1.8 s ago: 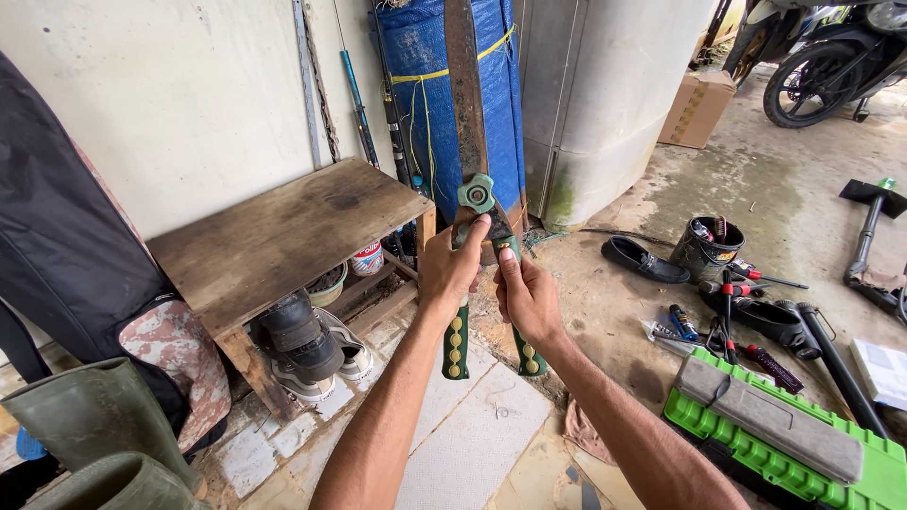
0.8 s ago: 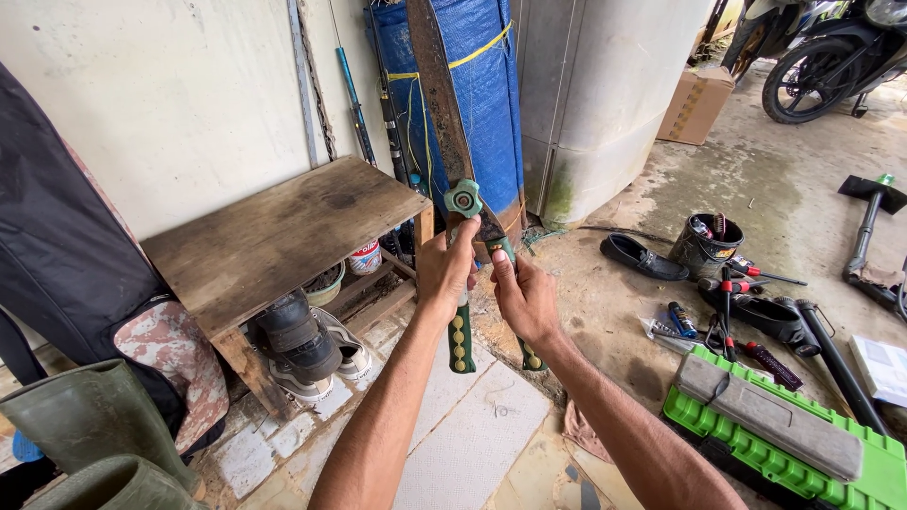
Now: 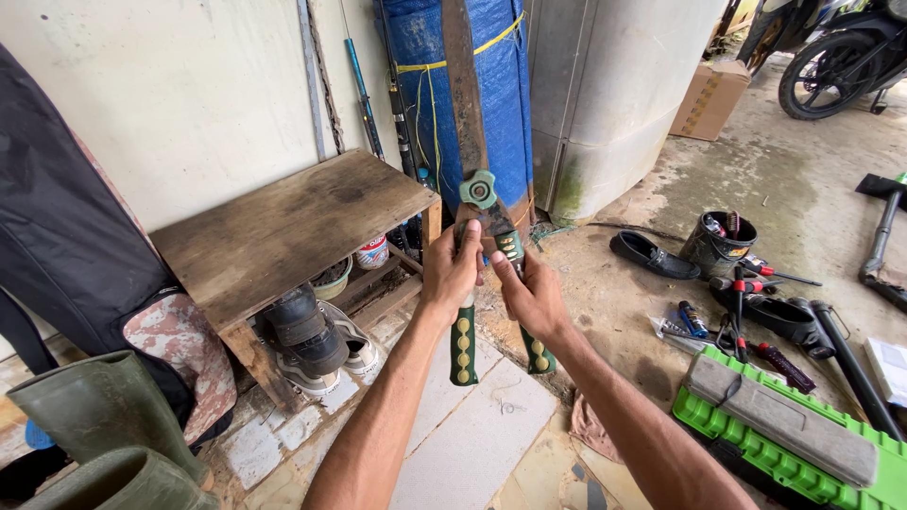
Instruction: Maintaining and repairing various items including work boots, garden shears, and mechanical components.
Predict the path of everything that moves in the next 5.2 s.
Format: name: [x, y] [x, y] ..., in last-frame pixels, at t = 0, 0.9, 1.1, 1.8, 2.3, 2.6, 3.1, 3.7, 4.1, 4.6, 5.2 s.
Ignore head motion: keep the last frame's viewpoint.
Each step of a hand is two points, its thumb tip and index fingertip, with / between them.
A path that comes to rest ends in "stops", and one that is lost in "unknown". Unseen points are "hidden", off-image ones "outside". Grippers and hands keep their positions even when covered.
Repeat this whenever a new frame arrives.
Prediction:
green-handled garden shears: [480, 201] [454, 290] [460, 318] [444, 347] [428, 368] [406, 354] [386, 350] [375, 341] stops
left hand: [475, 225]/[483, 248] [450, 310]/[453, 335] [462, 346]/[445, 356] [437, 357]/[434, 379] [416, 398]/[410, 402] [381, 409]/[367, 405] [368, 401]/[315, 376] [338, 400]/[318, 401] [356, 405]/[319, 404] [426, 370]/[407, 356] [582, 363]/[568, 346]
right hand: [498, 253]/[501, 271] [491, 338]/[488, 341] [499, 362]/[497, 367] [462, 373]/[464, 382] [442, 387]/[440, 397] [412, 376]/[415, 379] [378, 369]/[380, 367] [376, 368]/[373, 358] [395, 367]/[395, 364] [440, 345]/[440, 341] [613, 351]/[614, 344]

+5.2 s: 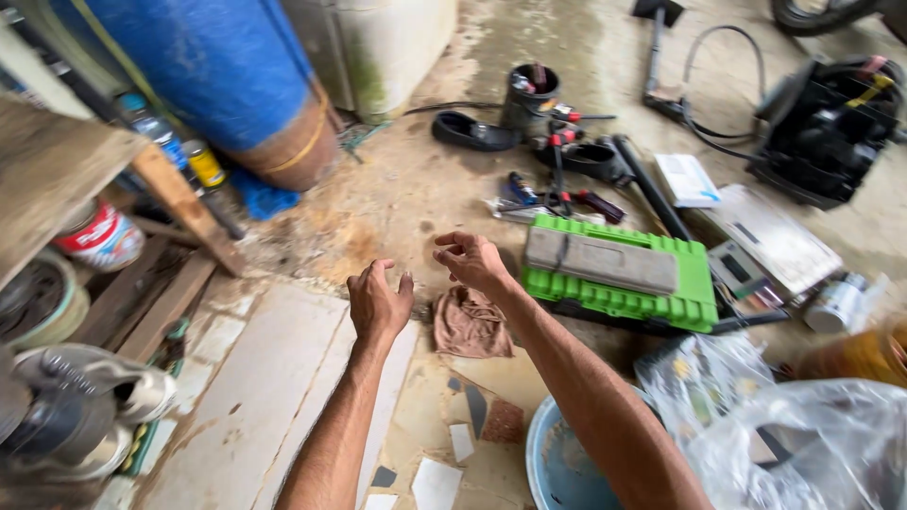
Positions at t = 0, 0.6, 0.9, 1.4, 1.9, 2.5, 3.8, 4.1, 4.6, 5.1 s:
grey sharpening stone: [601, 261] [601, 261] [596, 263] [595, 267] [577, 273] [462, 309] [477, 169] stops
left hand: [409, 278]/[390, 265] [496, 266]/[482, 256] [531, 262]/[512, 251] [542, 259]/[519, 256] [520, 266]/[498, 264] [399, 303]/[386, 314] [457, 208]/[446, 206] [449, 103]/[434, 79] outside outside
right hand: [436, 252]/[439, 241] [550, 257]/[559, 245] [586, 285]/[601, 240] [596, 292]/[608, 238] [579, 304]/[586, 252] [470, 342]/[472, 294] [516, 204]/[516, 195] [551, 139]/[571, 118] outside outside

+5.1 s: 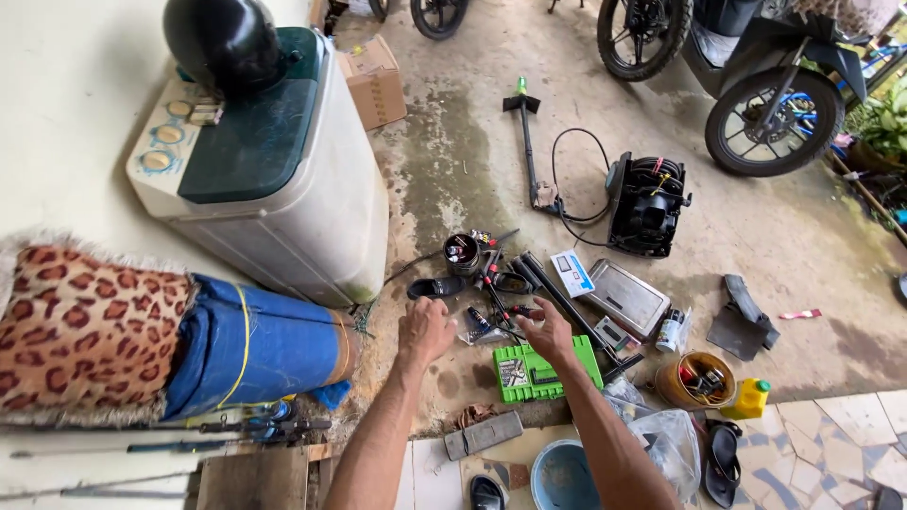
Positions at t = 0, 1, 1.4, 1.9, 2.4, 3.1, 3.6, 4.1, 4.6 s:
black detailing brush with red collar: [489, 282] [489, 282] [489, 282] [489, 282] [489, 261] [493, 239] [489, 227] [471, 225] [469, 229]
left hand: [453, 324]/[444, 317] [422, 222]/[417, 217] [438, 208]/[435, 202] [477, 245]/[476, 240] [484, 263]/[487, 253] [489, 236]/[486, 227] [488, 230]/[490, 224] [474, 228]/[472, 221] [472, 231]/[470, 225]
right hand: [518, 321]/[536, 299] [454, 239]/[471, 231] [463, 229]/[475, 222] [495, 252]/[501, 250] [492, 273]/[500, 267] [492, 250]/[496, 246] [490, 235]/[486, 231] [472, 230]/[474, 225] [473, 236]/[473, 228]

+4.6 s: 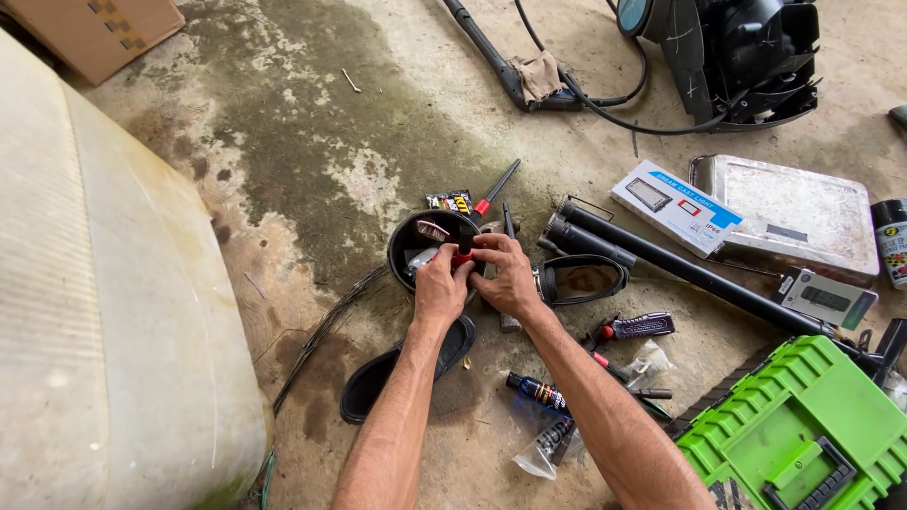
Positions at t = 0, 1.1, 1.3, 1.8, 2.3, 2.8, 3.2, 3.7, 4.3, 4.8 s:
black detailing brush with red collar: [462, 259] [480, 277] [480, 277] [480, 277] [480, 277] [480, 277] hidden hidden hidden hidden
black detailing brush with red collar: [601, 361] [601, 361] [580, 352] [584, 342] [638, 287] [651, 247] [566, 227] [484, 247] [467, 274] hidden
left hand: [471, 261]/[459, 246] [585, 338]/[582, 323] [583, 353]/[583, 334] [580, 346]/[580, 337] [618, 325]/[611, 311] [651, 300]/[636, 278] [548, 272]/[544, 251] [473, 276]/[479, 252] [461, 304]/[459, 283] [485, 292]/[469, 297]
right hand: [474, 273]/[470, 252] [592, 354]/[591, 342] [594, 368]/[590, 353] [605, 352]/[602, 335] [641, 317]/[697, 253] [667, 287]/[670, 258] [571, 256]/[574, 234] [483, 273]/[496, 264] [463, 294]/[477, 284] [513, 287]/[511, 268]

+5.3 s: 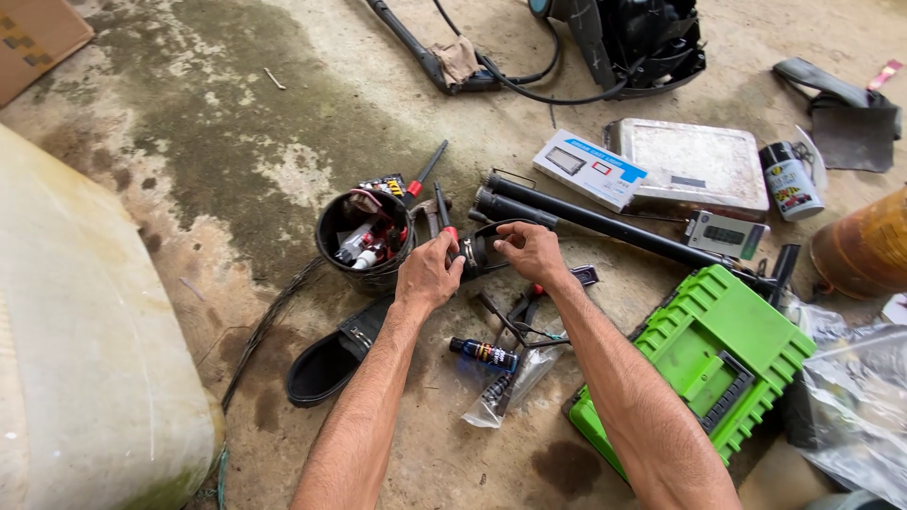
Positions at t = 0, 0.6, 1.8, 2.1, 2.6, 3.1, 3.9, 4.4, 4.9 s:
dark metal pliers: [523, 307] [523, 307] [542, 291] [540, 233] [451, 209] [337, 239] [339, 209] [351, 221] [355, 245]
purple bristle brush with red end: [578, 278] [550, 283] [557, 290] stops
left hand: [462, 261]/[451, 253] [509, 270]/[500, 262] [544, 285]/[522, 268] [556, 243]/[532, 237] [466, 211]/[450, 219] [322, 237]/[324, 203] [346, 212]/[337, 191] [355, 229]/[343, 211] [346, 229]/[340, 220]
right hand: [498, 244]/[499, 230] [551, 294]/[552, 270] [557, 295]/[558, 286] [544, 273]/[539, 261] [475, 241]/[474, 256] [348, 234]/[384, 255] [346, 201]/[349, 194] [355, 224]/[357, 213] [366, 227]/[372, 227]

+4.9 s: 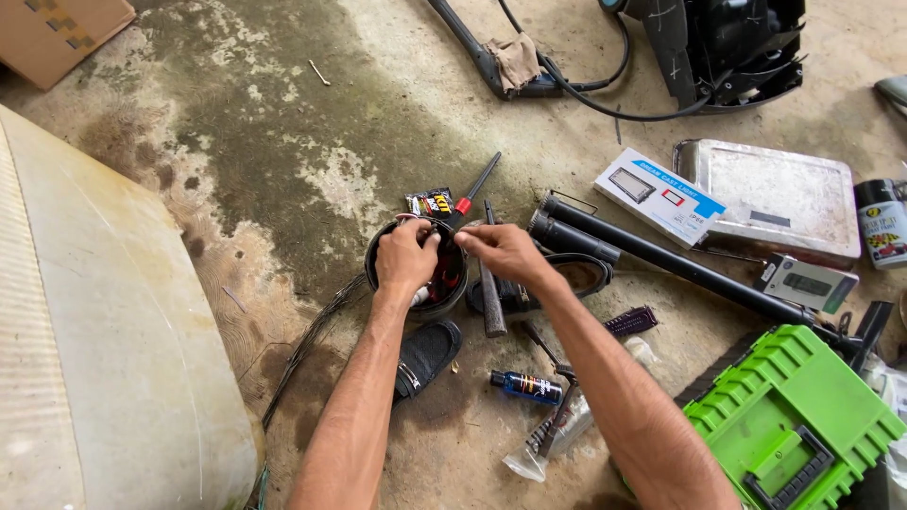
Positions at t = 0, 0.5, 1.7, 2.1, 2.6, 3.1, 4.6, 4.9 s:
black detailing brush with red collar: [490, 215] hidden [509, 262] [509, 267] [510, 267] [539, 279] [482, 218] [471, 222]
left hand: [436, 236]/[430, 225] [540, 237]/[531, 229] [535, 305]/[532, 273] [526, 304]/[529, 288] [520, 298]/[522, 296] [544, 283]/[545, 283] [469, 252]/[470, 230] [451, 240]/[458, 224]
right hand: [460, 238]/[461, 236] [566, 262]/[563, 262] [559, 303]/[560, 299] [555, 302]/[556, 298] [556, 311]/[558, 302] [551, 315]/[560, 264] [477, 248]/[480, 228] [460, 245]/[467, 221]

